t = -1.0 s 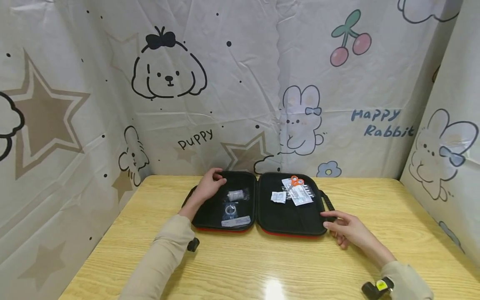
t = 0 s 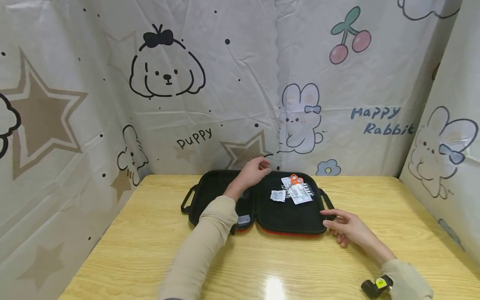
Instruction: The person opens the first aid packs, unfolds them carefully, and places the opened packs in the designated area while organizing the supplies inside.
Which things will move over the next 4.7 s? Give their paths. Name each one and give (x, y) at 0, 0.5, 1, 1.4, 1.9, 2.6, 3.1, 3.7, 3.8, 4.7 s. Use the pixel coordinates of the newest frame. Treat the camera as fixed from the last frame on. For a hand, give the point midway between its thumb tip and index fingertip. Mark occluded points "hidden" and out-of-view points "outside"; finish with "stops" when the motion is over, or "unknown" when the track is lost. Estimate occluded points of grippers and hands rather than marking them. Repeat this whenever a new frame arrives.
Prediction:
small orange-handled scissors: (295, 180) (295, 180) (295, 180) (294, 182) (290, 175) (260, 170) (230, 167) (208, 177) (206, 178) (214, 186)
left hand: (268, 166) (284, 177) (289, 185) (286, 186) (282, 179) (251, 167) (221, 167) (199, 175) (198, 177) (207, 182)

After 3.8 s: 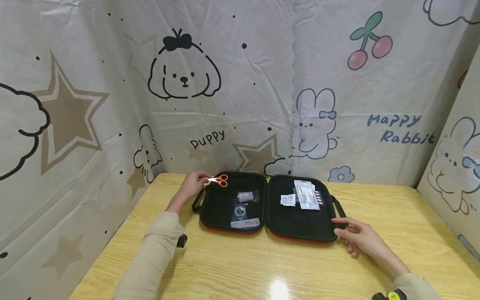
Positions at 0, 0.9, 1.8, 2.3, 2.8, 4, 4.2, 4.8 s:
small orange-handled scissors: (218, 180) (226, 188) (242, 189) (242, 190) (247, 191) stops
left hand: (210, 177) (218, 183) (227, 180) (229, 180) (226, 179) (259, 194) (265, 202) (270, 204)

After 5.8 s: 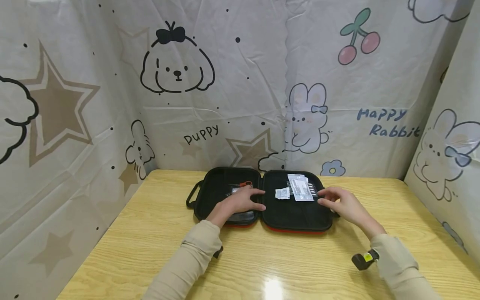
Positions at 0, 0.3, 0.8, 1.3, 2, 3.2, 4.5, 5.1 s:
large white printed sachet: (301, 188) (301, 188) (301, 188) (301, 188) (301, 190) (307, 184) (327, 204) (325, 211)
right hand: (315, 196) (309, 187) (303, 176) (302, 175) (297, 182) (312, 171) (337, 189) (335, 199)

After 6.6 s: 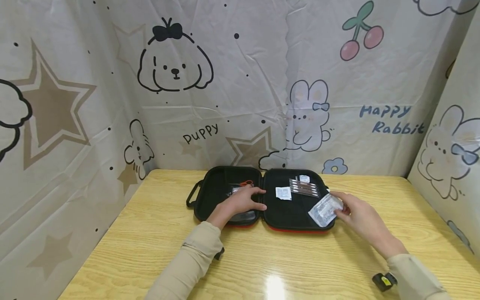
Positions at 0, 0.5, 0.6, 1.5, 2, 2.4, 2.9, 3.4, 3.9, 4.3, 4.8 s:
large white printed sachet: (325, 210) (325, 210) (323, 207) (326, 209) (322, 213) (321, 217) (320, 215) (310, 217) (316, 216) (307, 218) (307, 218)
right hand: (330, 201) (327, 204) (326, 201) (327, 209) (321, 211) (320, 215) (310, 219) (299, 210) (313, 209) (309, 222) (308, 221)

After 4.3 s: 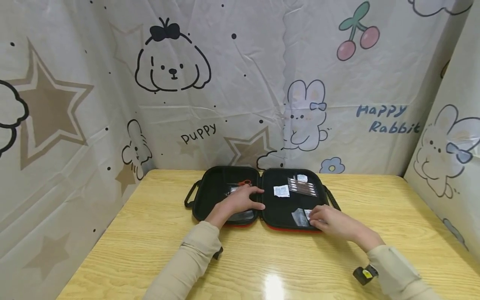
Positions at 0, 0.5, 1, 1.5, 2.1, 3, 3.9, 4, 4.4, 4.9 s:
large white printed sachet: (305, 217) (305, 217) (301, 215) (299, 215) (287, 217) stops
right hand: (307, 221) (305, 220) (297, 216) (305, 207) (299, 207) (306, 193) (305, 182) (306, 183) (307, 189) (311, 186)

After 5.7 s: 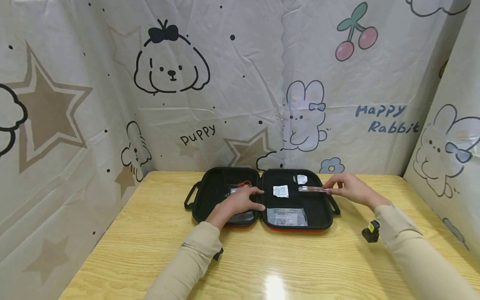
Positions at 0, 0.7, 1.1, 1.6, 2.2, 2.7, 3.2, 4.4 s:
clear pack of cotton swabs: (314, 189) (316, 199) (304, 202) (289, 205) (286, 207) stops
right hand: (322, 189) (323, 198) (313, 201) (301, 203) (300, 204) (304, 201) (298, 192) (282, 183)

